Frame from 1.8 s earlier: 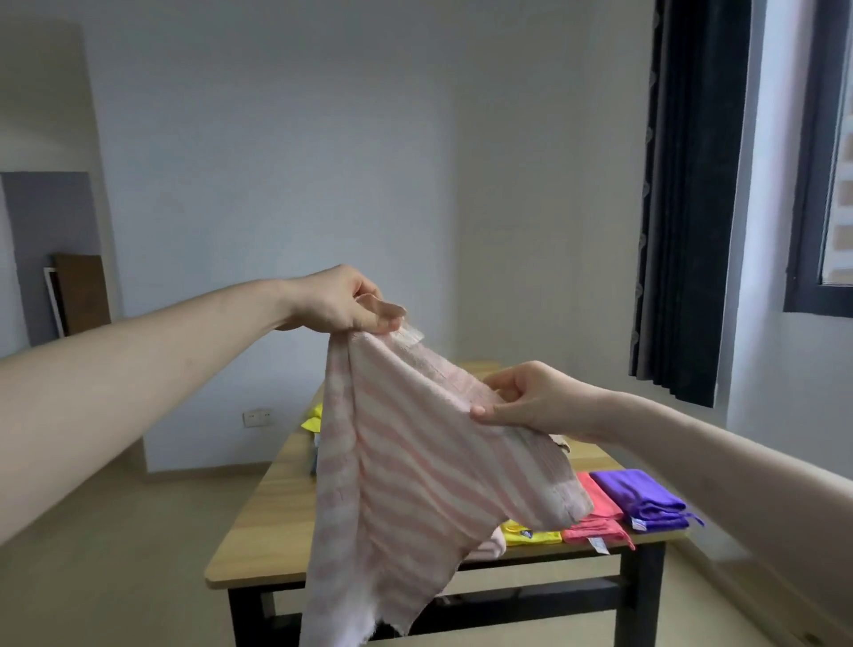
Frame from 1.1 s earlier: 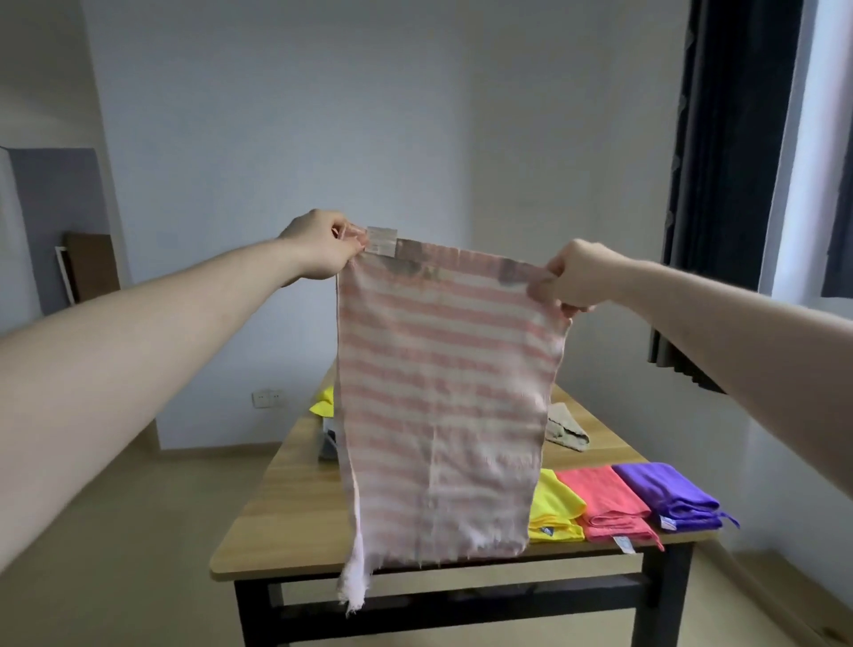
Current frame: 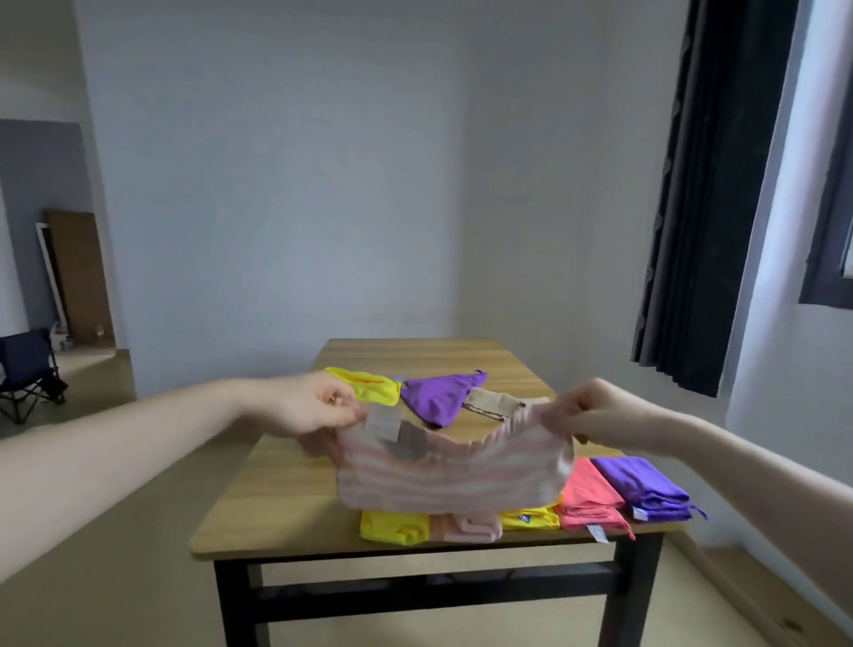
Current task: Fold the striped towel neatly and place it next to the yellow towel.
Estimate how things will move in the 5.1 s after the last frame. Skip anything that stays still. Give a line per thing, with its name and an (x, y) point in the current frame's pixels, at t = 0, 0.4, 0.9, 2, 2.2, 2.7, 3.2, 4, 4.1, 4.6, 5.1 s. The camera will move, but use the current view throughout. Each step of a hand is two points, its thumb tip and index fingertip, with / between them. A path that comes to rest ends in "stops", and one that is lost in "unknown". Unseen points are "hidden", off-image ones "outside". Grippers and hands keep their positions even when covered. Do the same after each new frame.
pink and white striped towel: (453, 474) (449, 507) (443, 484) (438, 503) (436, 502) (436, 502) (437, 503) (438, 493) (442, 490) (444, 494) (436, 507)
left hand: (368, 410)/(350, 427) (362, 458)/(335, 464) (365, 421)/(354, 435) (380, 464)/(377, 459) (379, 470)/(379, 458) (375, 466)/(378, 458) (380, 463)/(385, 452) (376, 444)/(366, 436) (378, 439)/(370, 433) (367, 462)/(381, 460) (351, 492)/(379, 495)
right hand: (545, 422)/(575, 439) (536, 460)/(572, 462) (515, 431)/(513, 439) (503, 456)/(502, 461) (503, 458)/(502, 459) (504, 460)/(501, 455) (503, 465)/(501, 459) (504, 446)/(504, 450) (504, 444)/(503, 442) (523, 457)/(508, 454) (518, 511)/(504, 511)

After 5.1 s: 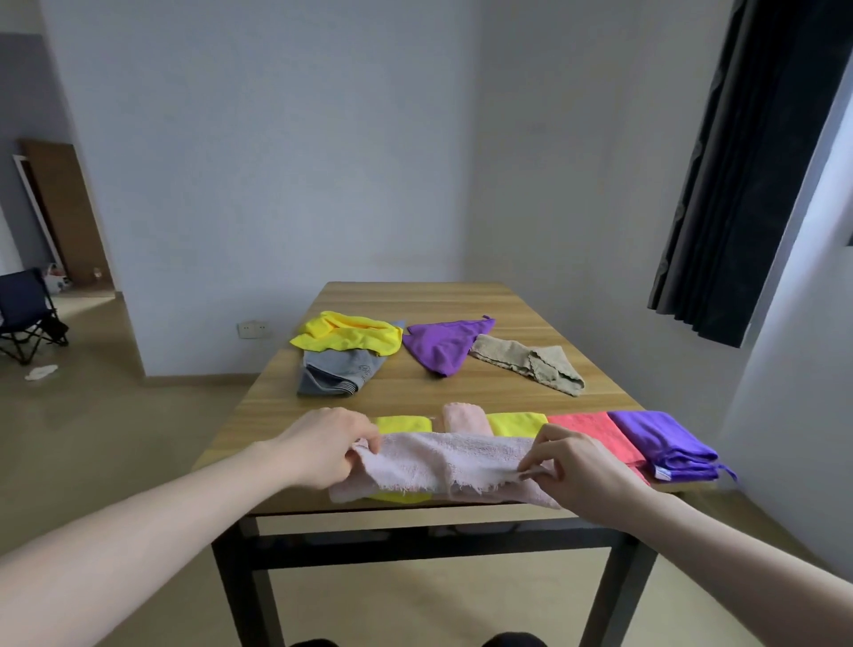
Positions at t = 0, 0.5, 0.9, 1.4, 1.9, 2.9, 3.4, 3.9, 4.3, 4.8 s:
pink and white striped towel: (440, 467) (446, 470) (452, 471) (438, 471) (430, 466) (379, 476) (381, 468) (377, 475) (377, 477) (383, 481)
left hand: (346, 450)/(377, 453) (434, 452)/(444, 421) (461, 488)/(459, 441) (359, 444)/(359, 446) (356, 446)/(350, 452) (342, 428)/(349, 452) (357, 445)/(357, 431) (342, 448)/(346, 456) (344, 459)/(349, 448) (398, 462)/(406, 447)
right hand: (532, 472)/(515, 472) (501, 462)/(494, 424) (487, 480)/(494, 437) (533, 463)/(530, 451) (513, 407)/(519, 410) (367, 434)/(374, 426) (435, 445)/(446, 422) (410, 462)/(438, 436) (418, 473)/(428, 478) (419, 476)/(431, 479)

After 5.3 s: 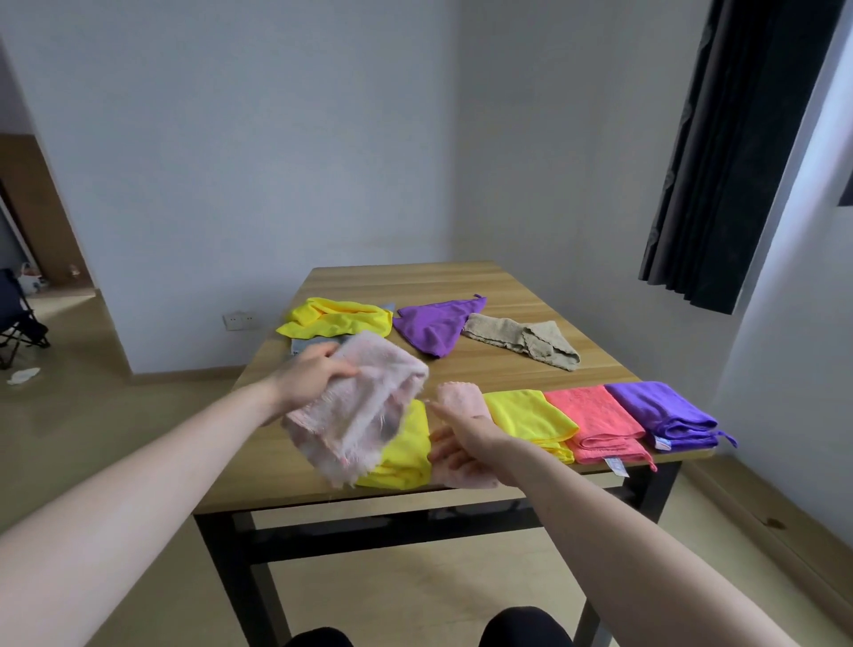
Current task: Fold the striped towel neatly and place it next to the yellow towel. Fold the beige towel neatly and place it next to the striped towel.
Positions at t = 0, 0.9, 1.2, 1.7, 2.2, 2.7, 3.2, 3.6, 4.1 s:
pink and white striped towel: (357, 404) (315, 462) (312, 456) stops
left hand: (358, 366)/(356, 368) (343, 423)/(339, 399) (371, 422)/(348, 408) (380, 430)/(345, 408) (382, 437)/(344, 408) (378, 425)/(349, 412) (398, 394)/(376, 383) (394, 383)/(380, 378) (395, 382)/(385, 377)
right hand: (429, 402)/(432, 443) (426, 433)/(430, 431) (434, 424)/(448, 398) (429, 436)/(450, 404) (426, 439)/(450, 404) (431, 439)/(450, 406) (442, 397)/(448, 403) (508, 360)/(520, 348) (543, 361)/(545, 361)

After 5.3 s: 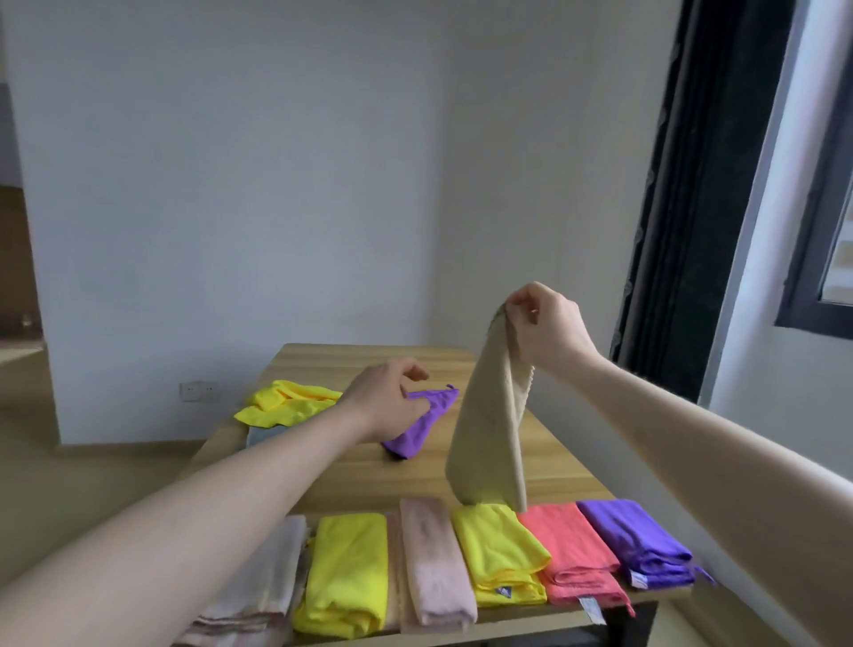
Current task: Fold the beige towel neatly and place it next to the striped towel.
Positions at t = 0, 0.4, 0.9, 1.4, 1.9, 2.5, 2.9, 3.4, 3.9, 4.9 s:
beige towel: (490, 420) (501, 449) (524, 448) (515, 457) (511, 448) (521, 527) (507, 582) (484, 564) (457, 551) (427, 561)
left hand: (423, 399)/(427, 377) (469, 360)/(490, 328) (493, 353)/(480, 358) (447, 381)/(449, 381) (433, 368)/(444, 345) (454, 524)/(421, 535) (442, 555)/(409, 560) (382, 522)/(377, 532) (367, 526)/(371, 537) (361, 512)/(364, 538)
right hand: (520, 305)/(508, 304) (543, 254)/(530, 259) (588, 309)/(558, 310) (601, 327)/(611, 351) (614, 346)/(606, 344) (634, 469)/(637, 493) (609, 515)/(610, 526) (548, 523)/(572, 527) (486, 481)/(488, 469) (441, 519)/(446, 501)

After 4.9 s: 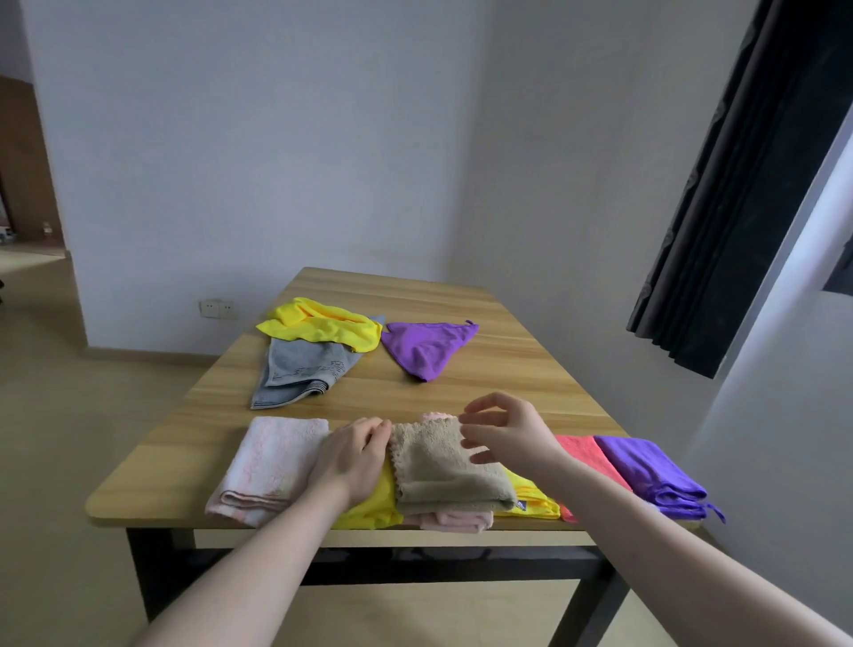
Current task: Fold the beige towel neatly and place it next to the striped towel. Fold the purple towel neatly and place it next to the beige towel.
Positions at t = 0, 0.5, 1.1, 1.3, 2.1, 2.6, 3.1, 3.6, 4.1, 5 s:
beige towel: (448, 467) (448, 465) (449, 460) (465, 437) (570, 374) (583, 416) (585, 415) (601, 417) stops
purple towel: (425, 345) (425, 345) (425, 345) (425, 345) (425, 345) (425, 345) (425, 345) (425, 345) (425, 345) (444, 344)
left hand: (385, 419)/(386, 444) (413, 444)/(392, 440) (404, 432)/(392, 447) (394, 436)/(393, 442) (420, 450)/(396, 442) (419, 450)/(396, 441) (418, 451)/(396, 443) (417, 452)/(401, 444) (411, 394)/(406, 397) (430, 324)/(436, 318)
right hand: (465, 431)/(470, 416) (465, 460)/(492, 446) (476, 446)/(480, 430) (494, 427)/(497, 415) (581, 364)/(578, 358) (616, 411)/(626, 405) (582, 426)/(581, 423) (493, 418)/(492, 397) (465, 429)/(469, 417) (464, 429)/(470, 416)

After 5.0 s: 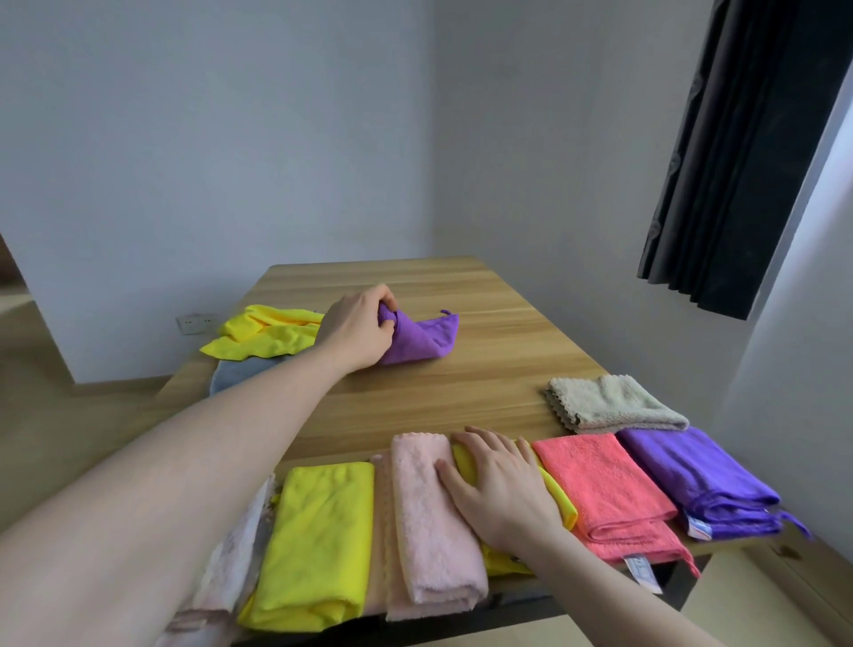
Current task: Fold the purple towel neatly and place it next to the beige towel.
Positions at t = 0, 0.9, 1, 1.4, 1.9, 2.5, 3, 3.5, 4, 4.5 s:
purple towel: (416, 337) (410, 352) (409, 351) (395, 341) (352, 319) (443, 413) (373, 374) (387, 371) (417, 270) (420, 267)
left hand: (387, 319)/(393, 311) (408, 290)/(403, 303) (410, 273)/(405, 288) (405, 159)/(394, 177) outside (356, 139)/(337, 190) (489, 30)/(411, 114) (305, 196)/(283, 213) (275, 64)/(292, 84) (306, 193)/(307, 205)
right hand: (442, 455)/(452, 430) (446, 451)/(458, 421) (452, 444)/(461, 415) (440, 355)/(456, 328) (438, 138)/(453, 160) (599, 162)/(566, 137) (502, 112)/(500, 137) (575, 123)/(547, 159) (554, 81)/(535, 97) (547, 198)/(542, 225)

